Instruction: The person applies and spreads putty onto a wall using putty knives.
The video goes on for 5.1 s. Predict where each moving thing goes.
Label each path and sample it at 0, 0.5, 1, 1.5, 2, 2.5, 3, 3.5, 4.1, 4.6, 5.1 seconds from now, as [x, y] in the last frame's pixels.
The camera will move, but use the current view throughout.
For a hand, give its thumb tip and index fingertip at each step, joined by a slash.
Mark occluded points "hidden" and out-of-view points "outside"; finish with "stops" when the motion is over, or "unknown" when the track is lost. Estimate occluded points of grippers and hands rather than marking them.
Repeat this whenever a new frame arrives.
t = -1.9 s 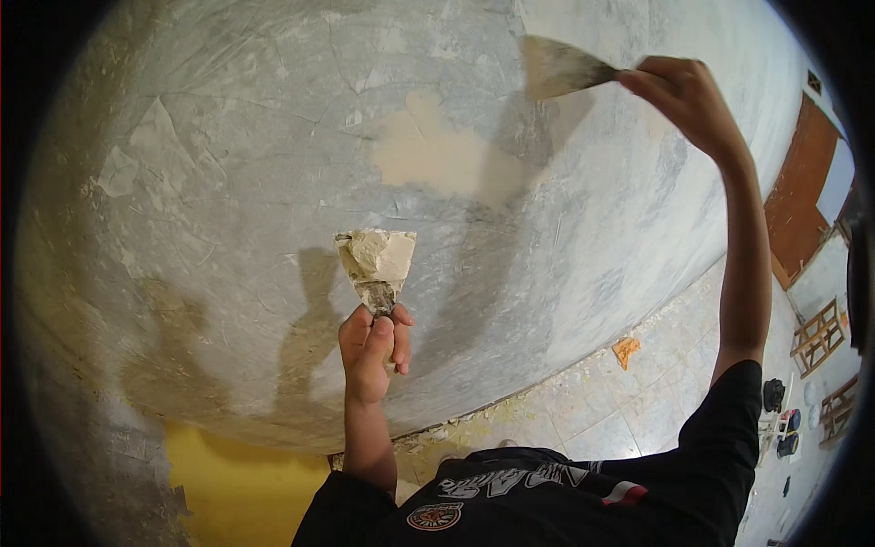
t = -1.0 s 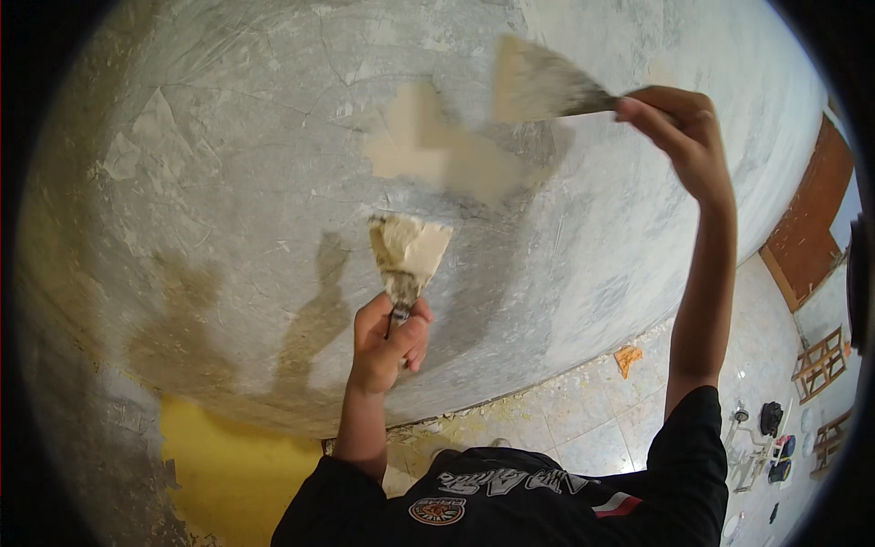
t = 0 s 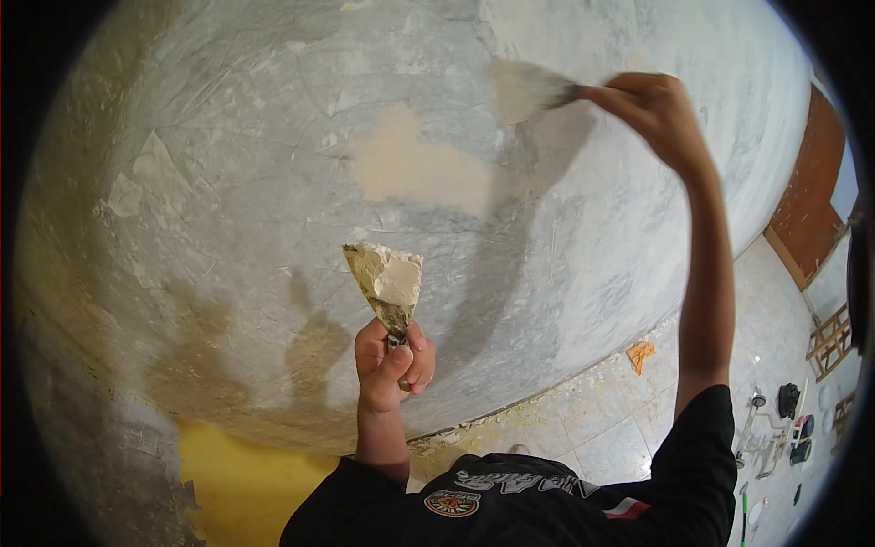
narrow putty knife with wooden handle: [391, 299] [405, 287] [406, 277] [418, 283] [421, 292] [405, 298] [364, 285] [371, 294] [389, 296] [379, 290] [342, 278]
wide putty knife with wooden handle: [547, 92] [454, 122] [497, 159] [705, 93] [584, 258] [510, 287] [462, 164] [475, 175] [516, 210] [453, 290] [456, 142]
left hand: [396, 350]/[418, 343] [414, 340]/[430, 333] [419, 324]/[432, 320] [428, 329]/[440, 327] [416, 328]/[444, 330] [398, 326]/[434, 325] [366, 310]/[400, 315] [372, 319]/[403, 324] [384, 319]/[415, 326] [391, 317]/[417, 322] [347, 304]/[378, 304]
right hand: [594, 97]/[600, 102] [496, 113]/[505, 112] [552, 157]/[559, 154] [744, 127]/[734, 132] [600, 282]/[586, 293] [555, 318]/[557, 313] [490, 211]/[485, 226] [495, 231]/[506, 256] [537, 254]/[540, 282] [501, 317]/[524, 324] [491, 185]/[512, 217]

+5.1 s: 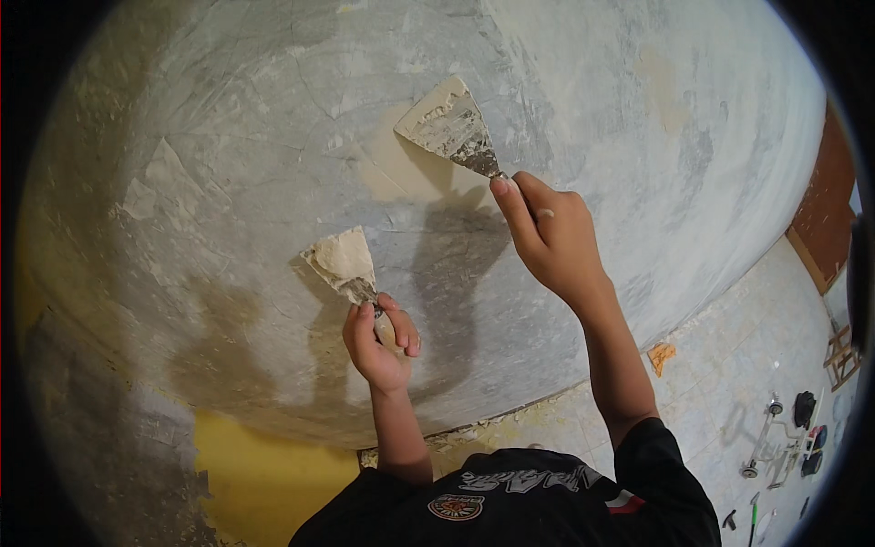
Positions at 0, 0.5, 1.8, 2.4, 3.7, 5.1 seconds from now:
narrow putty knife with wooden handle: [353, 279] [351, 278] [571, 307] [537, 297] [566, 303] [427, 325]
wide putty knife with wooden handle: [463, 141] [468, 142] [597, 244] [579, 319] [580, 249] [537, 334]
left hand: [358, 305]/[388, 305] [356, 303]/[384, 302] [549, 336]/[570, 361] [515, 326]/[541, 352] [550, 332]/[569, 355] [432, 377]/[437, 387]
right hand: [500, 185]/[523, 218] [510, 185]/[541, 222] [608, 287]/[604, 349] [593, 324]/[590, 380] [574, 321]/[573, 309] [567, 359]/[542, 370]

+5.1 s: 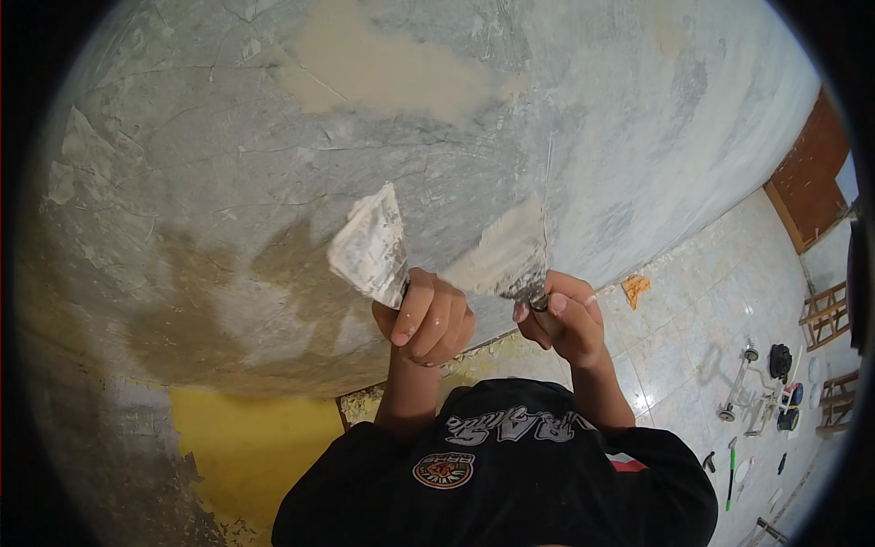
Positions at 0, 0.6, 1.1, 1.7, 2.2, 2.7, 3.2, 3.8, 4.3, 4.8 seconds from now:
narrow putty knife with wooden handle: [380, 263] [429, 235] [386, 242] [382, 245] [403, 237] [429, 243] [430, 239] [403, 281] [402, 288] [392, 281]
wide putty knife with wooden handle: [517, 267] [501, 237] [475, 96] [415, 33] [404, 28] [527, 52] [510, 14] [411, 47] [447, 98] [465, 68]
left hand: [391, 328]/[399, 339] [427, 261]/[457, 273] [377, 269]/[415, 283] [375, 270]/[413, 283] [397, 263]/[435, 279] [418, 268]/[453, 283] [421, 266]/[457, 282] [388, 303]/[430, 320] [386, 309]/[421, 332] [383, 306]/[416, 323]
right hand: [555, 297]/[524, 311] [543, 289]/[552, 259] [501, 160]/[524, 137] [448, 100]/[473, 97] [454, 89]/[476, 77] [577, 98]/[589, 83] [520, 84]/[554, 72] [457, 121]/[464, 101] [456, 165]/[470, 150] [475, 158]/[492, 145]

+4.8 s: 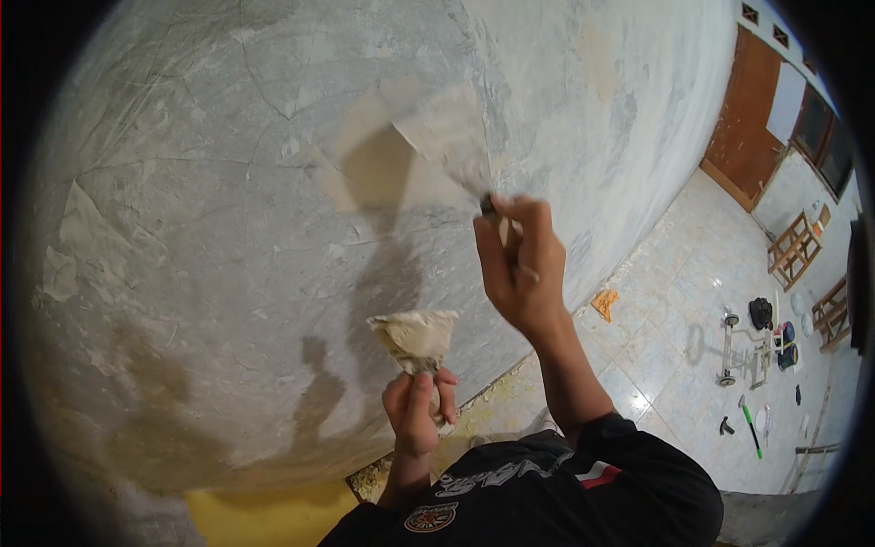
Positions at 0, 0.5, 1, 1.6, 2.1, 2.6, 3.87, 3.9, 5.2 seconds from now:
narrow putty knife with wooden handle: [418, 350] [432, 286] [409, 291] [400, 310] [406, 316] [411, 317] [507, 289] [506, 289] [397, 300]
wide putty knife with wooden handle: [459, 155] [533, 239] [482, 171] [470, 151] [474, 157] [463, 151] [507, 228] [507, 229] [460, 140]
left hand: [418, 373]/[447, 381] [448, 310]/[472, 312] [432, 320]/[466, 306] [411, 337]/[449, 334] [415, 343]/[451, 345] [419, 341]/[452, 345] [498, 320]/[536, 335] [496, 321]/[534, 337] [402, 330]/[441, 332]
right hand: [478, 231]/[492, 218] [581, 265]/[593, 252] [529, 209]/[537, 186] [502, 197]/[510, 189] [508, 194]/[516, 190] [499, 190]/[508, 186] [541, 290]/[542, 295] [541, 294]/[544, 299] [484, 198]/[501, 190]

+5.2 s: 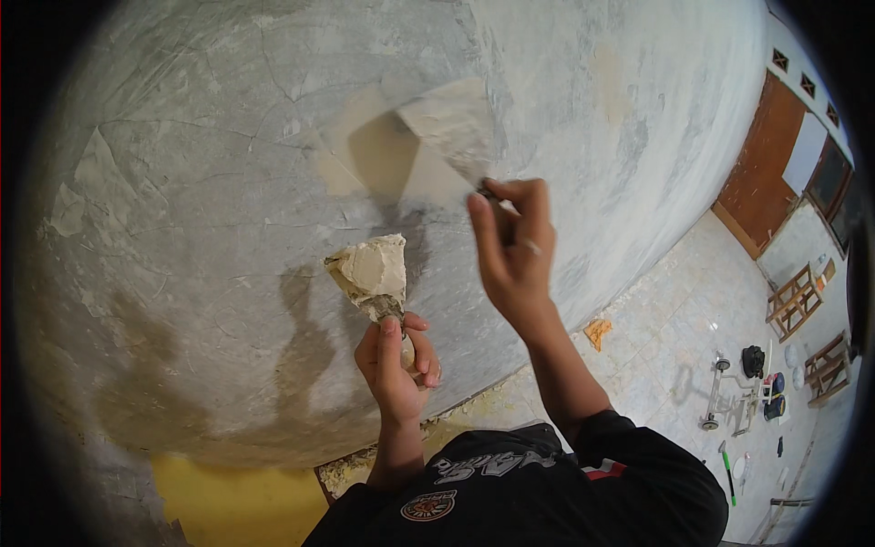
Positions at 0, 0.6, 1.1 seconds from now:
narrow putty knife with wooden handle: [379, 290] [395, 305] [400, 309]
wide putty knife with wooden handle: [459, 144] [440, 146] [439, 141]
left hand: [379, 320]/[416, 328] [393, 332]/[428, 343] [400, 336]/[434, 346]
right hand: [475, 203]/[493, 197] [455, 194]/[472, 196] [467, 184]/[485, 187]

